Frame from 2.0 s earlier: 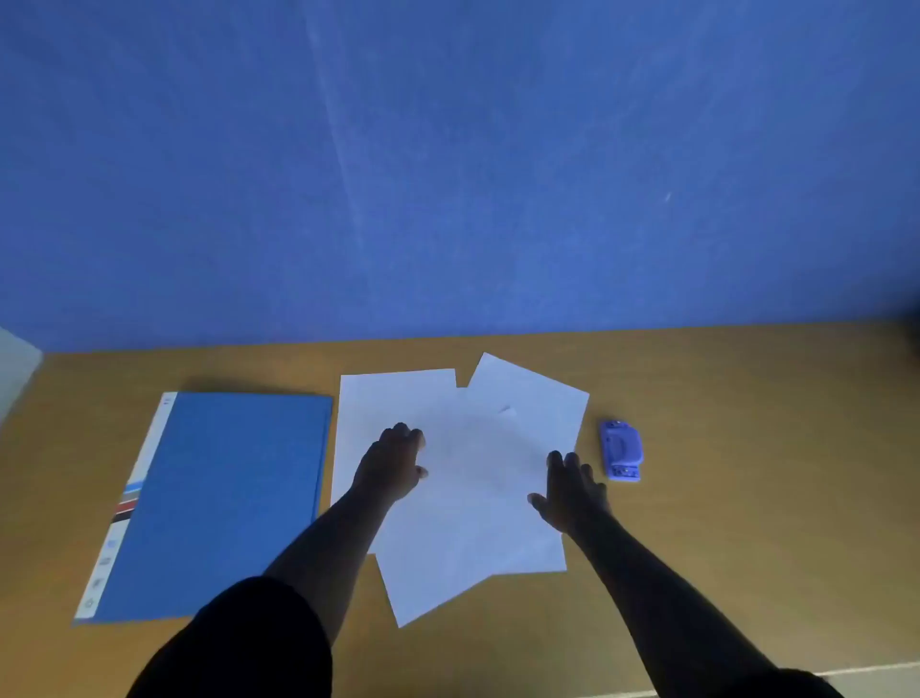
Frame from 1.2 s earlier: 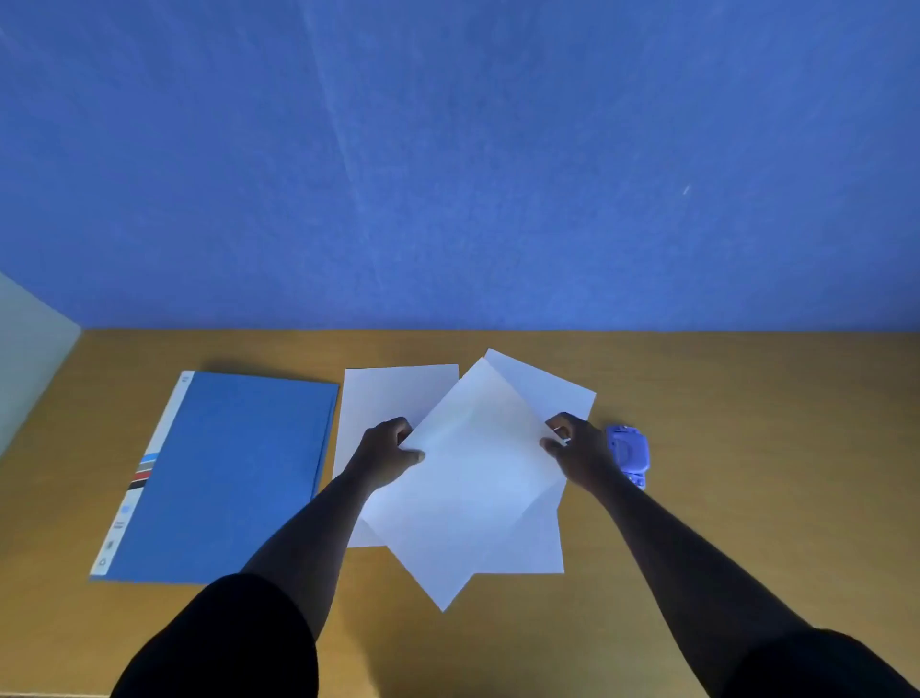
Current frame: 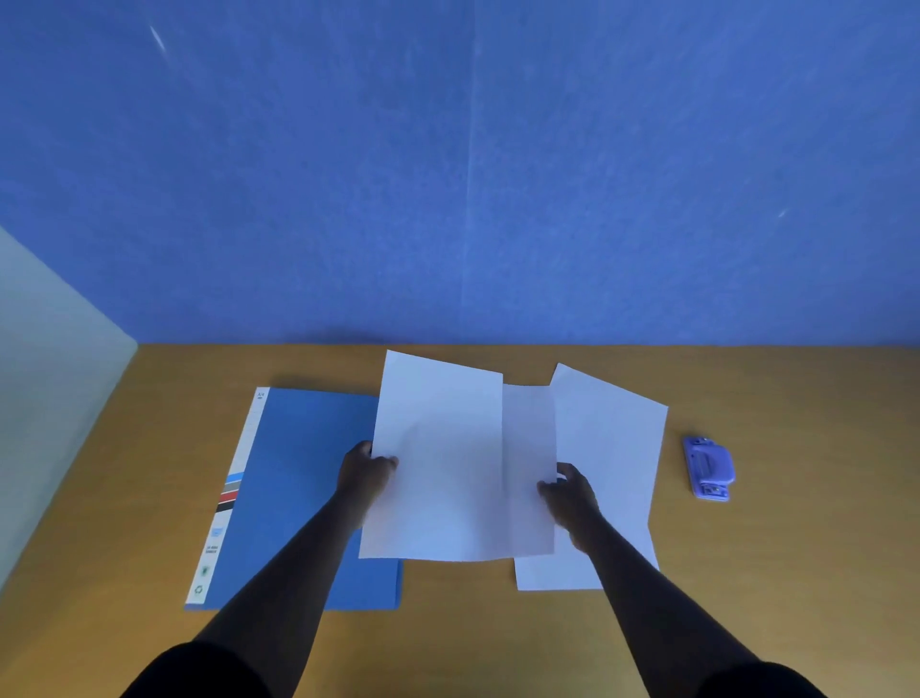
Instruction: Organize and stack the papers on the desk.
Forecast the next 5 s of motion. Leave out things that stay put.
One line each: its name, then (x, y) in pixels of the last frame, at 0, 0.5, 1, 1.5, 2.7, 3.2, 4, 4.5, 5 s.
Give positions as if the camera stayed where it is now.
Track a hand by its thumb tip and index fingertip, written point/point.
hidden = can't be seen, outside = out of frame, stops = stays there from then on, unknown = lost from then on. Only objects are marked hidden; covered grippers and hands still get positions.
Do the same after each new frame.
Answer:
white paper sheets: (438, 461) (489, 474) (492, 481) (473, 477) (499, 477) (484, 487) (469, 470) (500, 461) (541, 462)
white paper sheet: (601, 458) (601, 458) (601, 458) (602, 465) (505, 475) hidden hidden hidden hidden
white paper sheet: (568, 564) (568, 564) (568, 564) (568, 564) (568, 564) (596, 499) (601, 463) (557, 440) hidden
left hand: (393, 459)/(393, 453) (451, 462)/(421, 465) (448, 463)/(445, 459) (425, 466)/(419, 458) (433, 457)/(434, 456) (441, 472)/(437, 447) (420, 464)/(419, 438) (447, 458)/(439, 435) (470, 420)/(485, 431)
right hand: (544, 486)/(547, 467) (562, 486)/(550, 462) (598, 484)/(591, 477) (608, 501)/(661, 496) (566, 493)/(551, 488) (602, 489)/(625, 475) (634, 428)/(642, 410) (607, 416)/(603, 406) (588, 435)/(585, 433)

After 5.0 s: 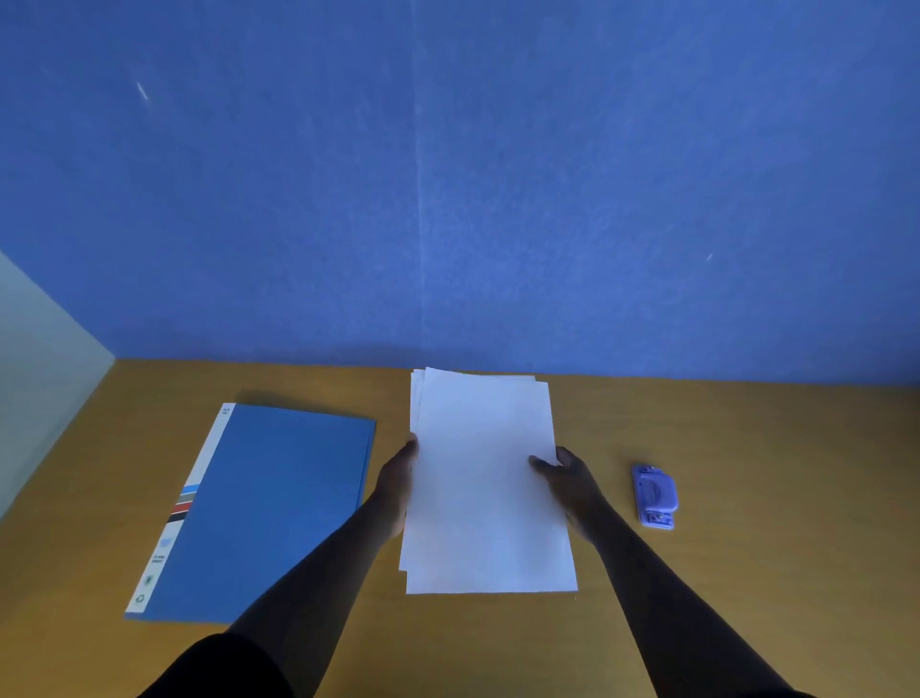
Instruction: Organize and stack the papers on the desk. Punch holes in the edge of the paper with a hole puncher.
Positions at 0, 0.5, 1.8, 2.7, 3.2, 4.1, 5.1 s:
white paper sheets: (484, 482) (498, 423) (498, 419) (481, 421) (516, 454) (505, 446) (512, 451)
left hand: (419, 439)/(435, 451) (449, 435)/(445, 419) (446, 428)/(439, 412) (463, 466)/(454, 455) (427, 441)/(421, 430) (429, 460)/(420, 455) (465, 470)/(454, 453)
right hand: (529, 457)/(530, 456) (549, 439)/(553, 419) (546, 435)/(551, 419) (532, 460)/(539, 442) (585, 469)/(592, 452) (566, 464)/(571, 455) (581, 446)/(580, 438)

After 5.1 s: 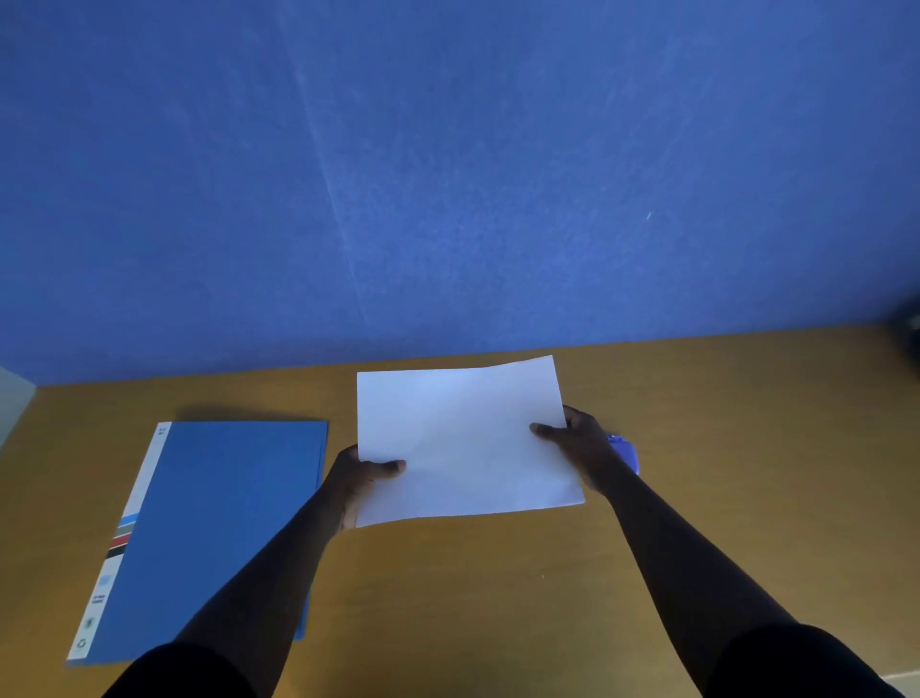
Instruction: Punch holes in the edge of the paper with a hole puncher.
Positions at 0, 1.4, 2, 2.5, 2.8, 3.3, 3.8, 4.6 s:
white paper sheets: (464, 440) (426, 429) (416, 432) (421, 434) (428, 432) (432, 429) stops
purple hole puncher: (624, 456) (527, 495) (491, 506) (483, 503) (479, 499) (474, 495) (475, 490) (460, 496)
left hand: (413, 468)/(405, 449) (391, 468)/(375, 453) (383, 475)/(365, 463) (387, 476)/(372, 466) (396, 475)/(380, 462) (397, 473)/(382, 460) (393, 469)/(380, 456) (390, 467)/(375, 449)
right hand: (535, 427)/(535, 418) (534, 494)/(522, 482) (498, 504)/(488, 497) (485, 492)/(478, 489) (477, 486)/(471, 488) (470, 485)/(468, 486) (468, 485)/(469, 483) (456, 490)/(456, 486)

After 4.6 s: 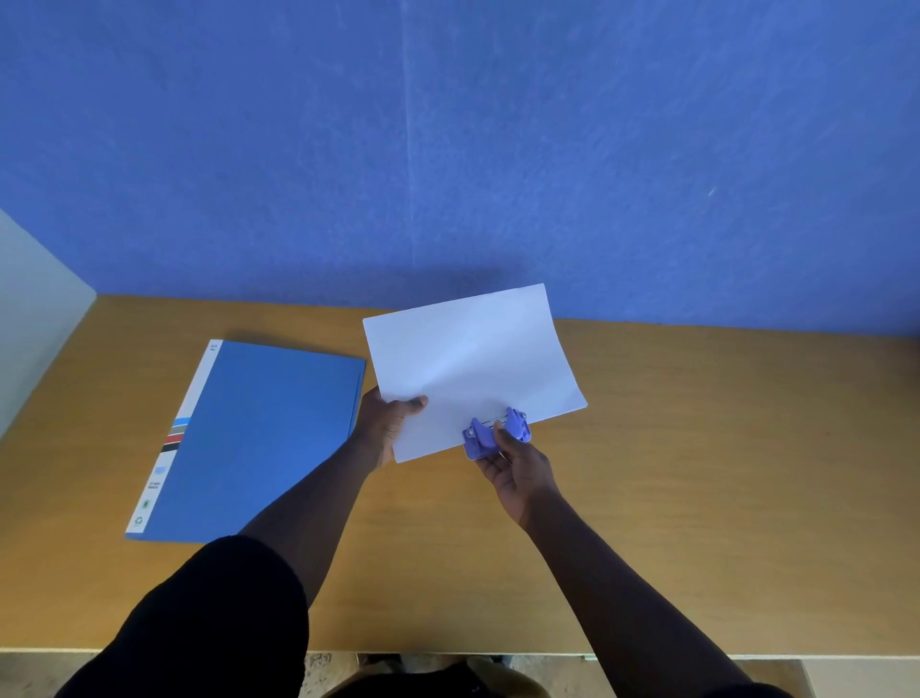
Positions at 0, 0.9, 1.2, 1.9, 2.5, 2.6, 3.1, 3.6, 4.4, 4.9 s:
white paper sheets: (473, 367) (470, 367) (469, 365) (471, 366) (473, 366) (476, 367) (476, 364) (468, 363) (464, 368) (470, 389)
purple hole puncher: (496, 433) (497, 429) (496, 429) (499, 429) (501, 428) (504, 429) (502, 428) (505, 439) (583, 452) (585, 450)
right hand: (492, 428)/(491, 426) (494, 426)/(495, 426) (492, 424)/(490, 425) (494, 427)/(496, 426) (494, 430)/(498, 426) (494, 431)/(498, 425) (499, 426)/(500, 421) (505, 436)/(501, 429) (580, 446)/(586, 455) (592, 433)/(602, 433)

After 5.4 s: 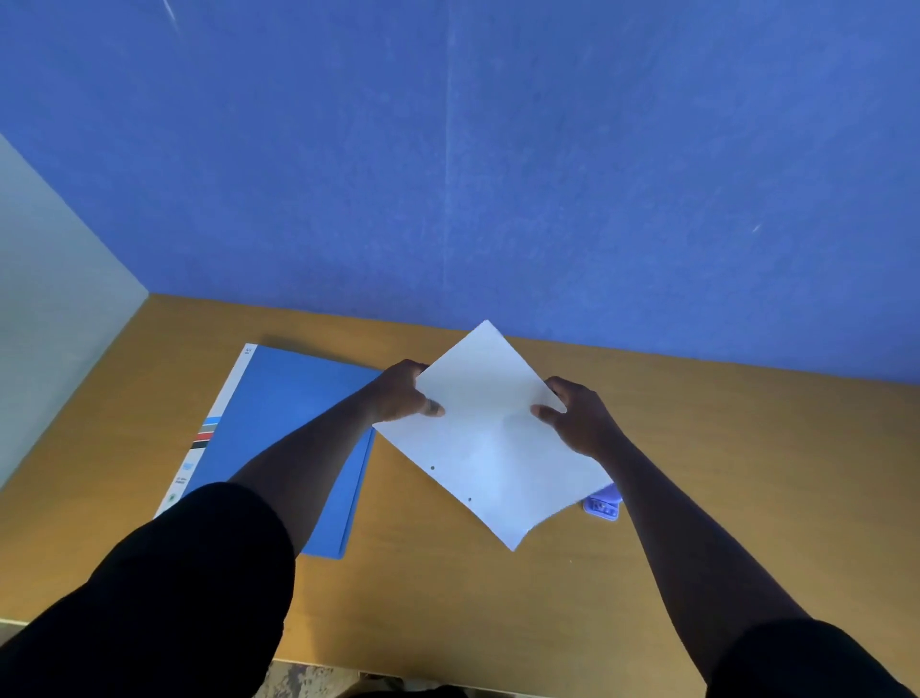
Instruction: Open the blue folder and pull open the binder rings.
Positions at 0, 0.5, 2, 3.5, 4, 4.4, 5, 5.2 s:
white paper sheets: (492, 435) (521, 430) (504, 454) stops
blue ring binder folder: (279, 439) (279, 439) (277, 447) (354, 428) (326, 424) (260, 436) (279, 427) (284, 429)
left hand: (446, 412)/(447, 388) (447, 442)/(449, 445) (294, 452)/(284, 416) (309, 439)/(296, 414) (281, 397)/(281, 393) (210, 318)/(208, 309) (145, 408)/(122, 369) (153, 405)/(128, 377)
right hand: (535, 404)/(533, 393) (564, 429)/(565, 429) (369, 461)/(381, 438) (431, 420)/(432, 425) (358, 355)/(363, 368) (185, 368)/(188, 353) (330, 461)/(337, 421) (333, 476)/(343, 427)

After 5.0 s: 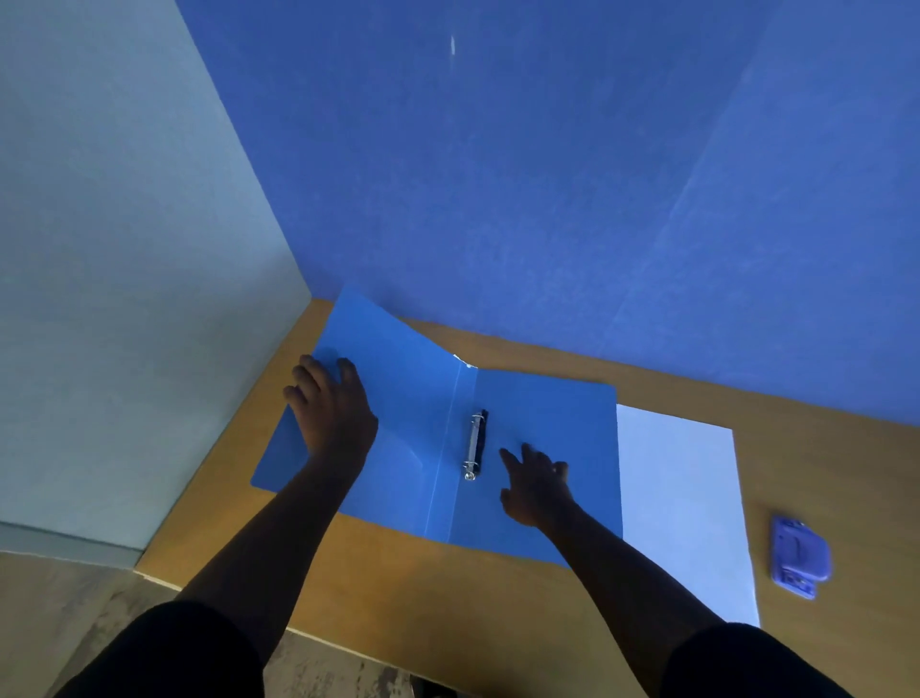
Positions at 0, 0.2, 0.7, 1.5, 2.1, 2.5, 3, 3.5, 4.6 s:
left hand: (351, 416)/(333, 377) (349, 412)/(327, 382) (456, 464)/(461, 459) (457, 465)/(468, 473) (460, 465)/(462, 474) (467, 444)/(464, 456) (488, 448)/(470, 438) (456, 448)/(465, 458) (463, 464)/(468, 472)
right hand: (504, 488)/(507, 447) (502, 503)/(508, 453) (491, 481)/(497, 452) (493, 472)/(479, 472) (499, 469)/(485, 474) (501, 456)/(493, 453) (506, 459)/(493, 456) (489, 467)/(480, 467) (493, 470)/(480, 473)

